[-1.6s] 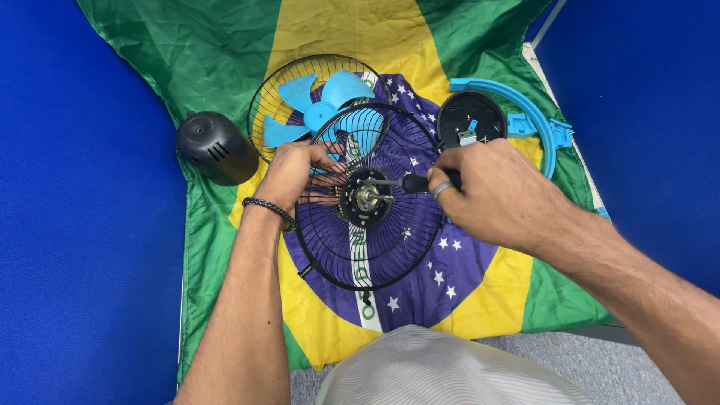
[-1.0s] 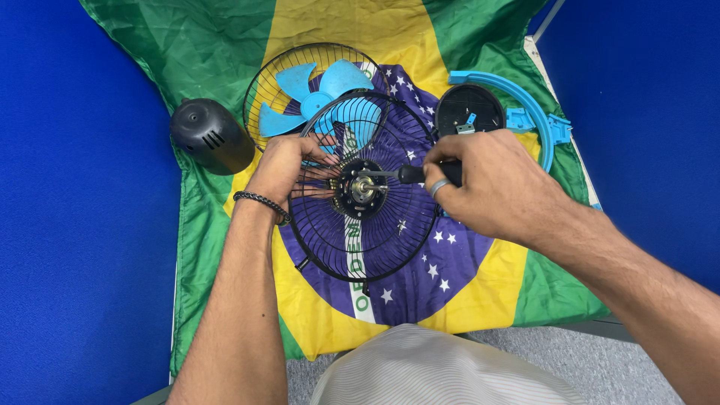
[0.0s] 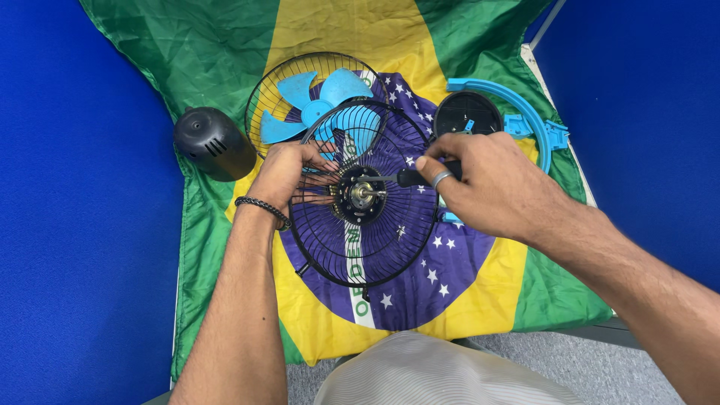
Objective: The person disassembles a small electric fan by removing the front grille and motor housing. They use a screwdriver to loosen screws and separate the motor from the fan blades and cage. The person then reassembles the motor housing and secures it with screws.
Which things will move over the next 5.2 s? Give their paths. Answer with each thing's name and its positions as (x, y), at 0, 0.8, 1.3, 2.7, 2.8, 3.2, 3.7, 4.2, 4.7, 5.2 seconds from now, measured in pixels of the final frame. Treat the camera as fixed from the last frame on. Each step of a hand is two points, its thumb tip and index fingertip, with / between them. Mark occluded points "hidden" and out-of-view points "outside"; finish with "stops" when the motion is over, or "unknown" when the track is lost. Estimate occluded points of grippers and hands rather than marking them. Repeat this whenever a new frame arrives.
black-handled screwdriver: (408, 178) (412, 180) (412, 182) (417, 183) (417, 184) (419, 185) stops
right hand: (434, 177)/(442, 177) (433, 196)/(411, 168) (421, 196)/(414, 170) (434, 204)/(430, 173) (438, 205)/(430, 174) (431, 198)/(434, 177) (441, 204)/(438, 179) (437, 208)/(435, 181) stops

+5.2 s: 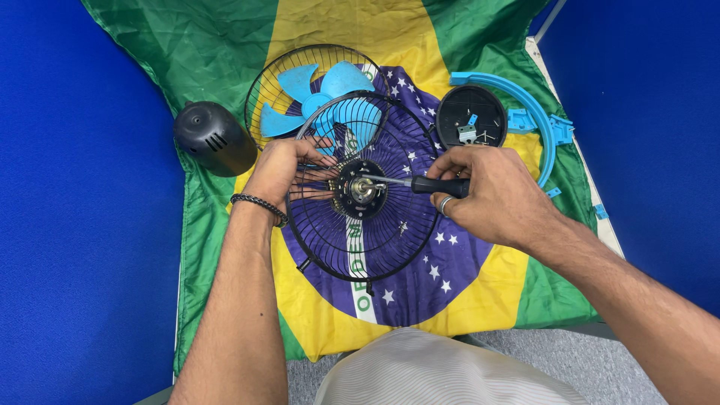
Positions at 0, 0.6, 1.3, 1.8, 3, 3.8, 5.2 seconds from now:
black-handled screwdriver: (422, 185) (416, 186) (421, 192) (426, 187) (494, 159) (505, 177) (472, 149)
left hand: (318, 152)/(329, 147) (320, 156)/(330, 149) (323, 165)/(334, 159) (331, 161)/(344, 157) (315, 145)/(323, 137) (321, 146)/(324, 143) (312, 163)/(319, 157)
right hand: (438, 205)/(435, 181) (426, 196)/(439, 175) (436, 199)/(438, 191) (449, 209)/(438, 181) (504, 163)/(498, 176) (508, 185)/(520, 178) (451, 163)/(478, 170)

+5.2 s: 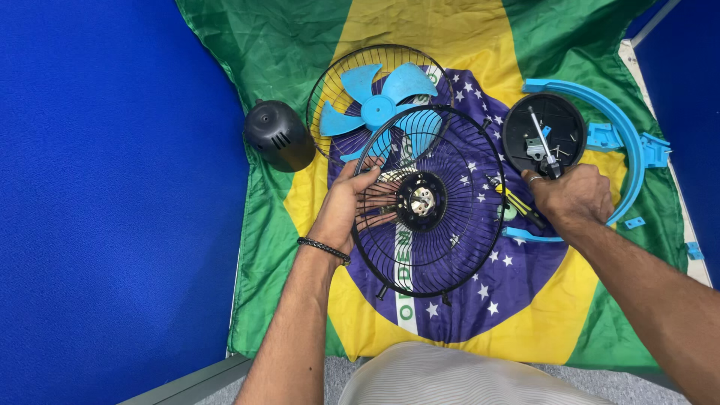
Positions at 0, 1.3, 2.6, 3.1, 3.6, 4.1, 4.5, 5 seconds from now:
black-handled screwdriver: (551, 164) (552, 166) (547, 148) (552, 153) (518, 158) (601, 175) (636, 204) (613, 164)
black wire rear fan grille with ring hub: (422, 200) (404, 198) (389, 183) (386, 184) (401, 175) (483, 149) (529, 166) (505, 128)
metal fan motor: (419, 201) (403, 202) (391, 204) (389, 207) (396, 210) (401, 198) (407, 189) (408, 192)
left hand: (373, 170)/(380, 163) (340, 174)/(351, 165) (304, 178)/(325, 167) (300, 184)/(323, 174) (316, 168)/(337, 161) (376, 175)/(376, 162) (425, 203)/(393, 167) (414, 183)/(390, 166)
right hand: (524, 178)/(555, 188) (523, 178)/(550, 190) (534, 160)/(550, 152) (532, 159)/(534, 175) (491, 168)/(482, 164) (578, 179)/(563, 173) (607, 201)/(605, 201) (586, 162)/(580, 158)

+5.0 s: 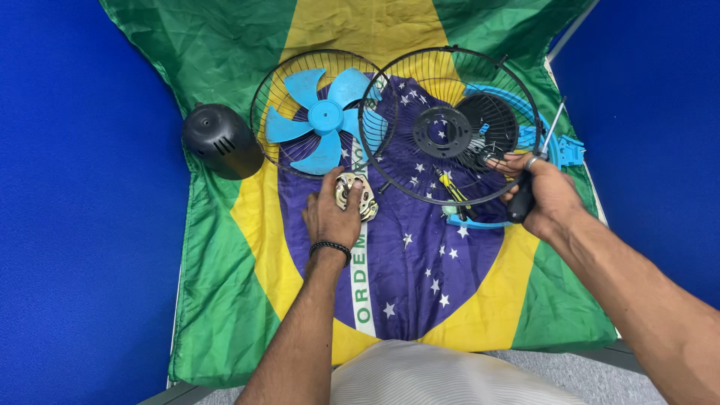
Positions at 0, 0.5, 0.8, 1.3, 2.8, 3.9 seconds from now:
black-handled screwdriver: (538, 163) (440, 115) (398, 138) (425, 117) (466, 189) (443, 241)
black wire rear fan grille with ring hub: (442, 132) (349, 110) (320, 115) stops
metal fan motor: (356, 196) (323, 212) (314, 223) (315, 223) (416, 199) (370, 177)
left hand: (360, 187)/(336, 171) (315, 203)/(295, 200) (302, 211)/(301, 220) (282, 196)/(326, 196) (373, 160)/(423, 166) (348, 151)/(370, 142)
right hand: (516, 161)/(511, 158) (417, 113)/(423, 123) (382, 114)/(383, 128) (404, 122)/(410, 130) (434, 224)/(457, 186) (449, 257)/(435, 257)

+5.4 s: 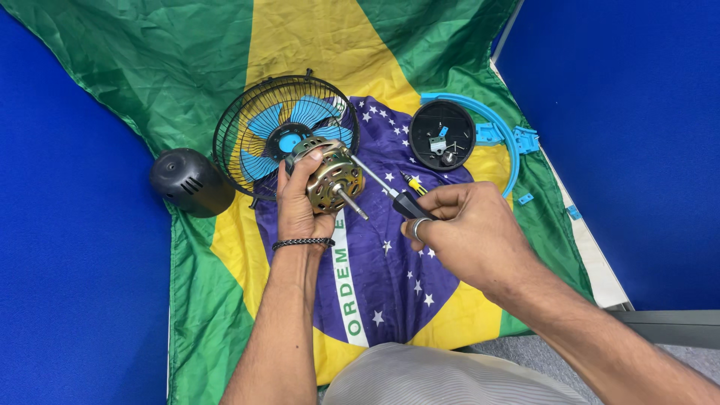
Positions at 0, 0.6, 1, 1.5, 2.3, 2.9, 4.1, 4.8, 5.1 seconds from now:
black-handled screwdriver: (404, 204) (390, 201) (384, 196) (388, 185) (388, 178) (396, 182) (374, 176) (372, 178) (372, 172)
metal fan motor: (326, 175) (310, 177) (306, 184) (307, 181) (307, 188) (316, 183) (305, 178) stops
left hand: (315, 154)/(310, 147) (300, 156)/(294, 148) (296, 161)/(284, 156) (293, 158)/(275, 155) (290, 163)/(284, 161) (299, 156)/(297, 154) (288, 151)/(284, 149) (286, 147)/(280, 146) (287, 145)/(281, 145)
right hand: (406, 229)/(407, 227) (406, 228)/(403, 220) (388, 211)/(389, 187) (402, 187)/(412, 222) (421, 204)/(403, 180) (394, 200)/(393, 171) (391, 185)/(390, 202) (393, 184)/(383, 194) (390, 164)/(385, 182)

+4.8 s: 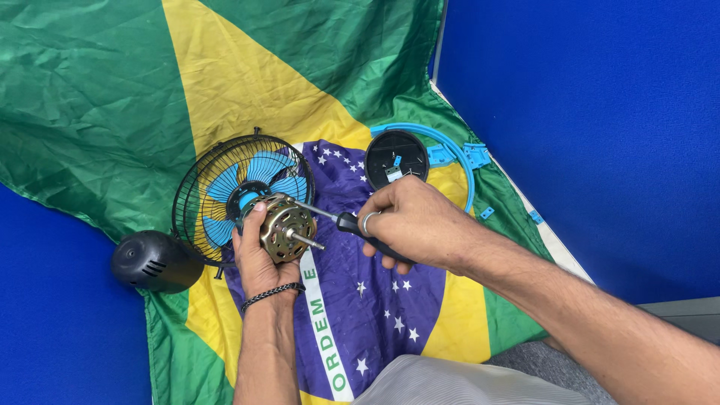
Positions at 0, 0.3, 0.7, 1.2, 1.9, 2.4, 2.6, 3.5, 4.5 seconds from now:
black-handled screwdriver: (348, 223) (347, 216) (348, 214) (347, 213) (346, 218) (347, 218) (348, 221) (341, 238) (343, 251)
metal fan motor: (281, 228) (283, 227) (283, 226) (281, 226) (282, 226) (282, 227) (284, 228) (274, 229) (264, 241)
left hand: (258, 204)/(253, 203) (259, 202)/(254, 202) (258, 202)/(253, 202) (256, 203)/(251, 202) (258, 203)/(254, 201) (259, 205)/(253, 205) (260, 206)/(254, 205) (254, 210)/(250, 201) (245, 226)/(236, 218)
right hand: (369, 225)/(362, 236) (363, 206)/(362, 223) (357, 239)/(349, 208) (362, 237)/(351, 209) (358, 231)/(356, 230) (354, 227)/(364, 234) (363, 224)/(359, 234) (358, 231)/(352, 256) (345, 274)/(348, 254)

